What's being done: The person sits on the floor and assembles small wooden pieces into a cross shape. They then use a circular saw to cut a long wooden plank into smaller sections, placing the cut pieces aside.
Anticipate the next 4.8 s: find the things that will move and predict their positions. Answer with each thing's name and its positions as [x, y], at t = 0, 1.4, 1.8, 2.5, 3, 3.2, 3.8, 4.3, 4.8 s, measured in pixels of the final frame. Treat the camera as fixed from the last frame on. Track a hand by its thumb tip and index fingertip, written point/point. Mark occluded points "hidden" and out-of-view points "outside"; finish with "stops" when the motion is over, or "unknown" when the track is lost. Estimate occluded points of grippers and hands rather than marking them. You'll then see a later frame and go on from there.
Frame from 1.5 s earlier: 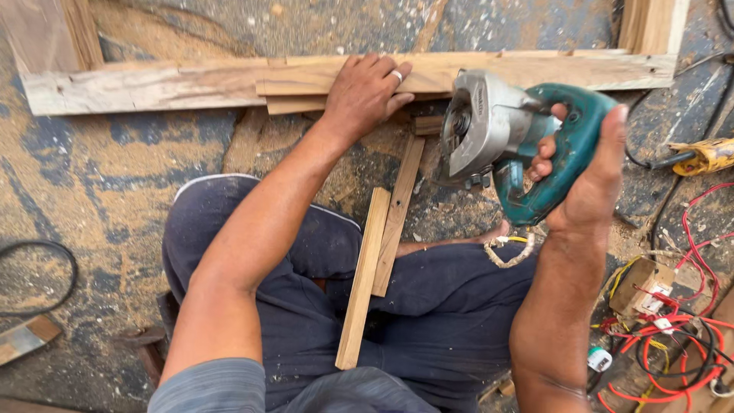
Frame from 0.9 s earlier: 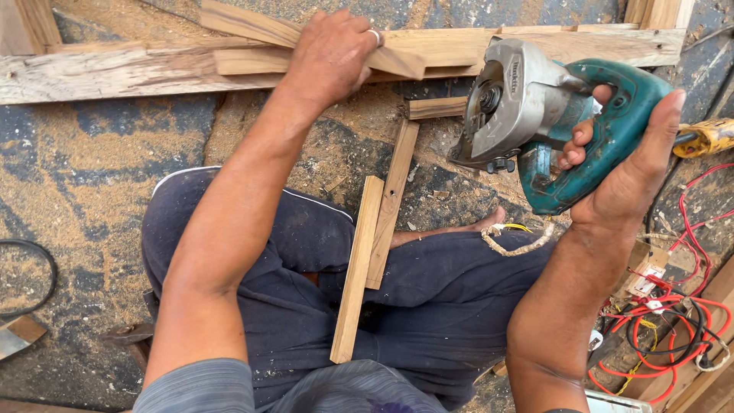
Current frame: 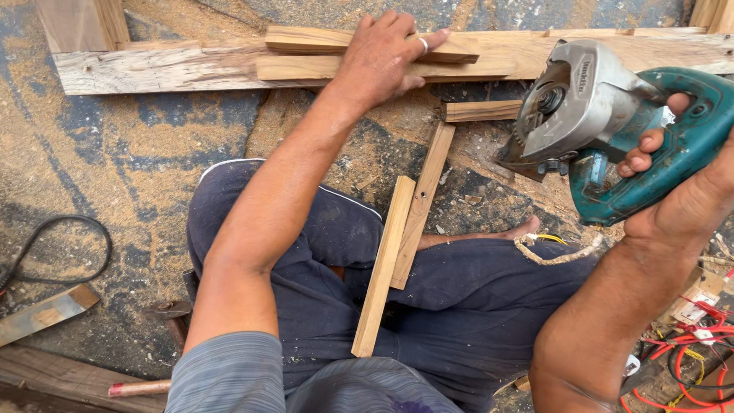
teal and silver circular saw: [619, 124] [629, 135] [626, 137] [617, 136] [620, 136] [618, 138] [569, 127] [556, 129] [526, 140]
brown wooden strip with dark grain: [372, 45] [381, 46] [381, 48] [376, 50] [352, 50] [350, 51] [385, 43] [391, 42] [384, 37]
longer tan wooden strip: [384, 65] [354, 67] stops
left hand: [420, 84]/[441, 33] [421, 92]/[419, 62] [411, 93]/[408, 66] [425, 102]/[431, 50] [400, 103]/[403, 48] [403, 100]/[403, 52] [438, 89]/[435, 55] [442, 83]/[438, 50] unknown
right hand: outside/[673, 126] outside/[677, 129] outside/[672, 131] outside/[666, 128] outside/[669, 128] outside/[666, 129] [704, 129]/[620, 124] [672, 115]/[594, 114] [562, 116]/[560, 116]

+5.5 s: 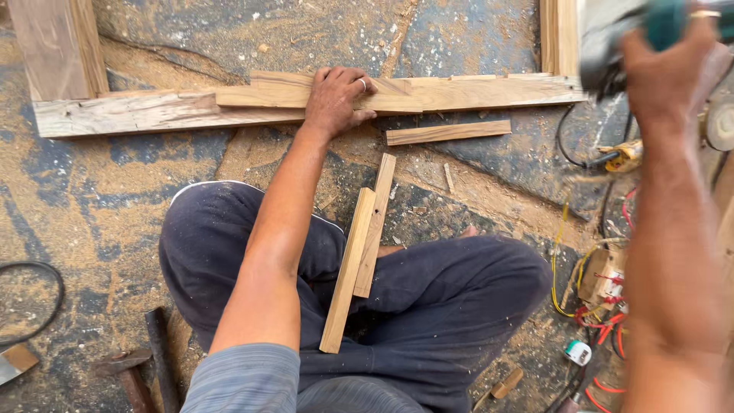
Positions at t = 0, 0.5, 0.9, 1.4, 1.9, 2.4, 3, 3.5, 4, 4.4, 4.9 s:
teal and silver circular saw: [642, 40] [567, 99] [479, 129] [471, 127] [474, 117] [472, 110] [472, 104] [472, 98] [476, 93] [477, 88] [478, 88]
brown wooden strip with dark grain: [330, 84] [339, 84] [340, 78] [344, 77] stops
left hand: [374, 117]/[371, 92] [380, 117]/[377, 92] [387, 110]/[381, 87] [391, 107]/[387, 82] [393, 104]/[388, 80] stops
right hand: [648, 47]/[665, 36] [618, 89]/[608, 85] [561, 100]/[510, 110] [542, 93]/[500, 109] [543, 80]/[503, 91] [541, 71]/[500, 87] [539, 60]/[500, 76] [539, 55]/[502, 71] [544, 50]/[507, 70] [548, 45]/[510, 68] [549, 46]/[512, 70]

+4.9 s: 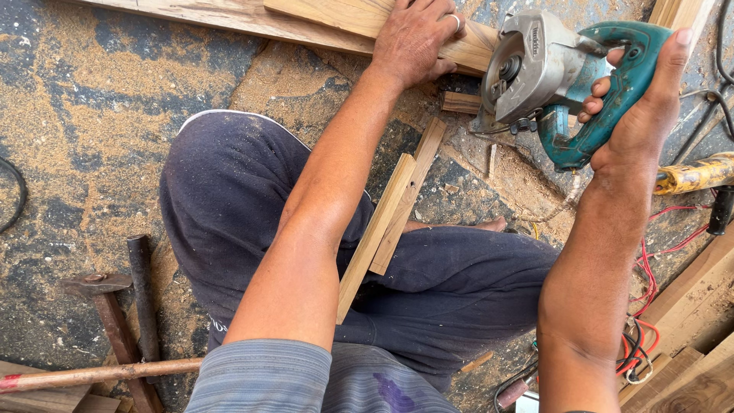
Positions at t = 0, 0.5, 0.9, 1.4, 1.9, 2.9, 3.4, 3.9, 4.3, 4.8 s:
teal and silver circular saw: [568, 80] [569, 78] [570, 75] [576, 60] [586, 41] [636, 157] [636, 172] [630, 161] [622, 156] [618, 154]
brown wooden strip with dark grain: [401, 10] [401, 10] [401, 11] [402, 6] [403, 12] outside outside outside outside outside
left hand: [454, 65]/[456, 32] [454, 66]/[456, 32] [453, 66]/[456, 33] [452, 65]/[456, 32] [450, 71]/[457, 30] [419, 48]/[422, 10] [492, 9]/outside outside outside outside
right hand: [689, 56]/[615, 70] [688, 53]/[615, 56] [693, 47]/[618, 58] [700, 33]/[625, 45] [715, 6]/[641, 26] [697, 158]/[678, 160] [694, 175]/[672, 174] [684, 161]/[663, 159] [681, 154]/[656, 151] [675, 151]/[652, 149]

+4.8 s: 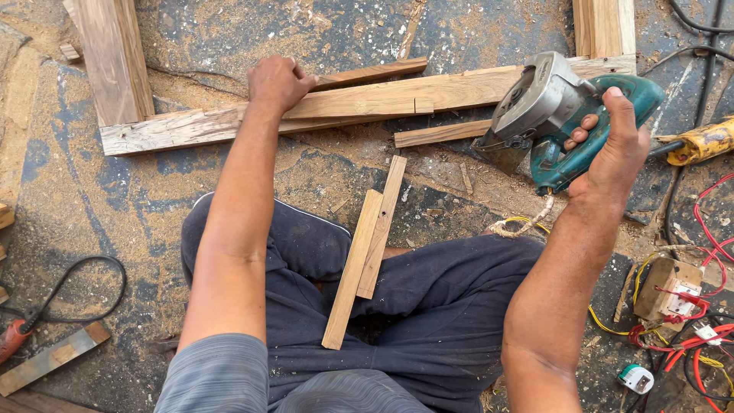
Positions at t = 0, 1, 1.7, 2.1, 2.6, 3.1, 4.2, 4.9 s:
teal and silver circular saw: [568, 117] [577, 118] [566, 112] [567, 113] [559, 113] [491, 117] [466, 116] [461, 98]
brown wooden strip with dark grain: [347, 78] [346, 83] [350, 92] [344, 92] [344, 94] [346, 92] [351, 93] [354, 93]
left hand: [318, 84]/[301, 83] [362, 89]/[372, 73] [365, 137]/[367, 78] [356, 137]/[350, 79] [377, 132]/[370, 77] [400, 118]/[393, 96] [406, 113]/[399, 92] [407, 111]/[401, 91]
right hand: [615, 91]/[609, 98] [628, 93]/[615, 102] [617, 87]/[609, 95] [616, 88]/[609, 94] [607, 84]/[602, 91] [567, 68]/[522, 86] [526, 65]/[494, 84] [510, 37]/[488, 67]

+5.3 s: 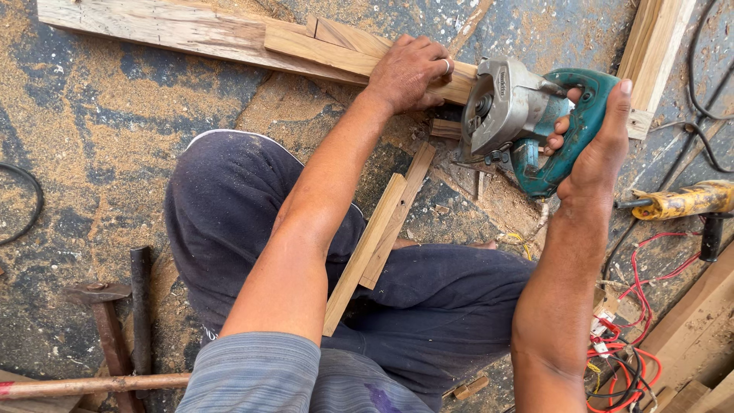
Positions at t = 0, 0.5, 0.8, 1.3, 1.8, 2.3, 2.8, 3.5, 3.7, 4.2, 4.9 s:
teal and silver circular saw: [539, 119] [538, 110] [539, 110] [541, 106] [543, 99] [544, 94] [548, 84] [600, 121] [605, 170] [578, 201] [570, 192]
brown wooden strip with dark grain: [392, 50] [394, 49] [394, 52] [395, 49] [395, 48] [394, 47] [393, 44] [389, 50] [382, 55] [370, 44] [367, 42]
left hand: [437, 100]/[445, 77] [439, 101]/[445, 76] [440, 102]/[446, 77] [442, 101]/[445, 76] [442, 100]/[447, 72] [439, 100]/[447, 69] [439, 100]/[448, 68] [437, 106]/[437, 81] [431, 108]/[430, 81] [425, 66]/[423, 51] [419, 69]/[427, 58]
right hand: [634, 87]/[574, 96] [637, 74]/[576, 88] [640, 71]/[578, 87] [643, 69]/[581, 86] [649, 62]/[585, 73] [650, 57]/[588, 70] [656, 41]/[594, 54] [705, 125]/[656, 126] [674, 185]/[658, 195] [629, 224]/[621, 225] [613, 218]/[605, 221]

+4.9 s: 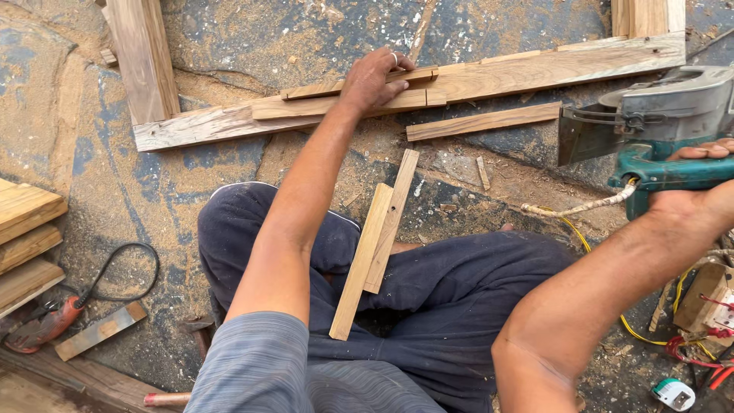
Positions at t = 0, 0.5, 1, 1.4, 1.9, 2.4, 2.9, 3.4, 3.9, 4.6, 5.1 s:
teal and silver circular saw: [659, 135] [654, 137] [651, 137] [658, 141] [669, 144] [665, 133] [546, 108] [481, 121] [480, 113] [473, 101] [475, 90]
brown wooden strip with dark grain: [359, 84] [356, 55] [362, 45] stops
pale yellow wooden strip: [361, 262] [361, 262] [363, 261] [390, 115] [359, 82] [355, 84] [347, 82] stops
left hand: [406, 84]/[409, 72] [390, 76]/[388, 62] [385, 219]/[367, 211] [403, 109]/[404, 76] [404, 92]/[416, 81] [409, 112]/[419, 80] [415, 110]/[415, 84] [419, 106]/[418, 81] [422, 103]/[419, 77] stops
right hand: outside [733, 151]/[725, 156] outside/[726, 149] outside outside outside [629, 69]/[594, 81] [550, 64]/[506, 88] [542, 54]/[504, 81] [528, 33]/[499, 64] [528, 13]/[502, 50]

